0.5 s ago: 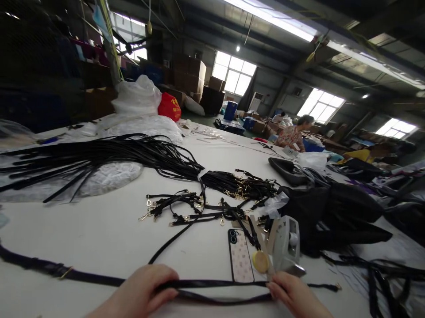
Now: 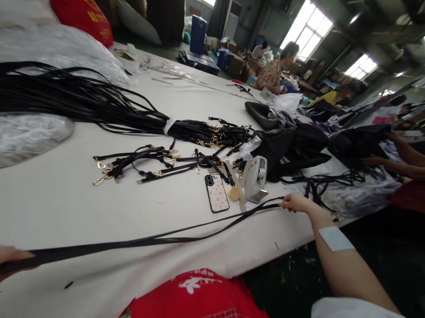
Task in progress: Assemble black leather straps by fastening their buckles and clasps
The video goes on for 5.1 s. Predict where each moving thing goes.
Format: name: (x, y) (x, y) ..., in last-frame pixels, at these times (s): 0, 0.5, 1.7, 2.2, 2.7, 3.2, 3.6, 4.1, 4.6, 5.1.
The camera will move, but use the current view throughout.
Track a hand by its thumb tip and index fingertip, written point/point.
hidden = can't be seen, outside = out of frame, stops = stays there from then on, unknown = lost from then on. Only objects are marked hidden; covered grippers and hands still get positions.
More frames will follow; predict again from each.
long black leather strap: (153, 240) (207, 226) (221, 221) (234, 218) (247, 215) (236, 217) (259, 219) (249, 229) (243, 224) (245, 225)
short black buckle strap with gold clasp: hidden hidden hidden hidden hidden (125, 243) (98, 278) (111, 264) (116, 256) (116, 259)
right hand: (278, 204)/(285, 209) (297, 188)/(304, 196) (159, 249)/(159, 253) unknown

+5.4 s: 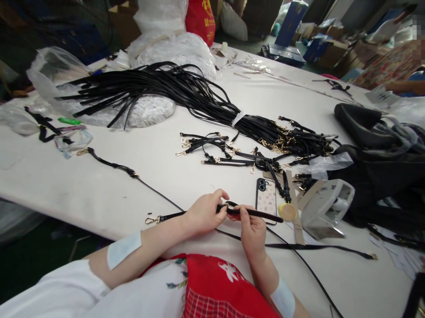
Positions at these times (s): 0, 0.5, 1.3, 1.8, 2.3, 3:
long black leather strap: (305, 263) (310, 268) (309, 263) (309, 265) (311, 268) (298, 258)
short black buckle strap with gold clasp: (181, 215) (187, 215) (201, 214) (209, 217) (211, 208) (206, 208)
left hand: (224, 209)/(229, 201) (233, 218)/(233, 214) (234, 221)/(232, 214) (233, 210)/(244, 207) (213, 182)/(224, 198) (210, 218)/(206, 216)
right hand: (243, 208)/(234, 209) (251, 208)/(243, 218) (240, 209)/(239, 218) (230, 218)/(229, 211) (234, 217)/(234, 213) (226, 219)/(224, 206)

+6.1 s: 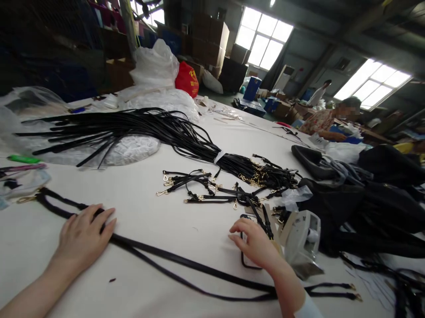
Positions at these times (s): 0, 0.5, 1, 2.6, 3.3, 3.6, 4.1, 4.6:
long black leather strap: hidden (210, 157) (205, 156) (241, 268) (269, 283) (270, 276) (266, 272) (263, 274)
left hand: (112, 218)/(111, 209) (108, 219)/(112, 209) (107, 220)/(110, 209) (168, 260)/(152, 272) (177, 266)/(168, 274) (191, 244)/(186, 253) (186, 205)/(187, 199) (186, 203)/(185, 204)
right hand: (232, 234)/(232, 234) (236, 175)/(237, 171) (237, 175)/(238, 176) (363, 261)/(371, 259) (207, 254)/(205, 259) (188, 278)/(185, 277) (191, 275)/(187, 275) (191, 273)/(189, 277)

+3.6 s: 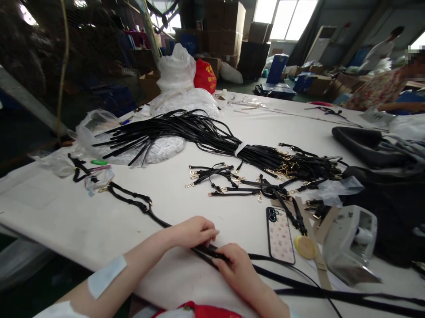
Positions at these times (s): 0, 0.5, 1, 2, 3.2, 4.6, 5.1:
long black leather strap: (302, 273) (297, 268) (293, 269) (309, 284) outside outside outside
short black buckle strap with gold clasp: (234, 194) (235, 193) (233, 193) (178, 238) (194, 249) (195, 248) (201, 248)
left hand: (216, 231)/(212, 238) (211, 196)/(211, 190) (210, 194)/(210, 194) (198, 227)/(199, 240) (234, 241)/(230, 254) (232, 250)/(232, 259) (242, 256)/(239, 252)
right hand: (216, 260)/(213, 258) (218, 258)/(215, 257) (218, 256)/(216, 259) (236, 238)/(230, 248) (256, 241)/(246, 239) (247, 256)/(236, 250) (282, 241)/(265, 227)

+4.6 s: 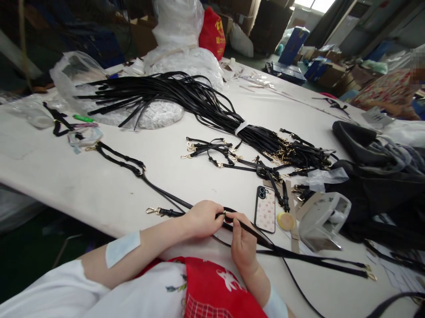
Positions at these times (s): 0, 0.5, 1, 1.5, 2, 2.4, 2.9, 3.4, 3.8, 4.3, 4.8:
long black leather strap: (302, 296) (310, 303) (316, 297) (328, 305) (328, 304) (323, 304) (321, 305) (316, 295) (317, 300) (305, 288) (300, 288)
short black buckle strap with gold clasp: (186, 214) (193, 214) (196, 214) (197, 216) (200, 217) (201, 218) (201, 217) (203, 220) (202, 219) (202, 214) (197, 217)
left hand: (222, 217)/(221, 225) (231, 222)/(229, 219) (231, 218)/(230, 215) (234, 220)/(235, 222) (235, 229)/(233, 226) (235, 226)/(234, 224) (238, 228)/(236, 223) (233, 216)/(229, 222) (238, 229)/(228, 236) (215, 213)/(200, 221) (198, 230)/(203, 223)
right hand: (236, 222)/(226, 217) (271, 213)/(256, 200) (243, 213)/(241, 229) (240, 221)/(234, 233) (240, 222)/(235, 236) (240, 221)/(235, 230) (240, 222)/(236, 229) (236, 222)/(234, 217) (234, 227)/(230, 227) (227, 233)/(222, 226) (233, 218)/(233, 232)

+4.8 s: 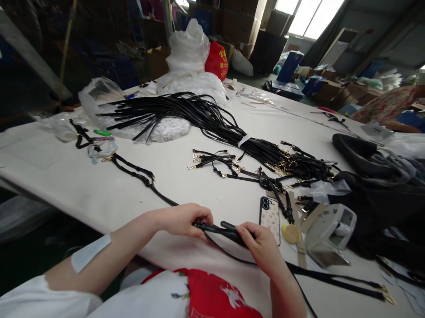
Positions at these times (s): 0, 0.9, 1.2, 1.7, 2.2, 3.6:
long black leather strap: (307, 302) (314, 315) (313, 313) (241, 239) (234, 234) (207, 234)
short black buckle strap with gold clasp: (203, 226) (214, 227) (217, 234) (219, 235) (160, 178) (129, 180)
left hand: (204, 239)/(209, 231) (229, 242)/(231, 233) (233, 247)/(235, 239) (230, 247)/(231, 238) (161, 178)/(163, 174) (190, 215)/(194, 198)
right hand: (238, 227)/(238, 241) (240, 239)/(246, 254) (234, 234)/(238, 250) (228, 240)/(231, 253) (232, 242)/(230, 231) (268, 168)/(264, 176)

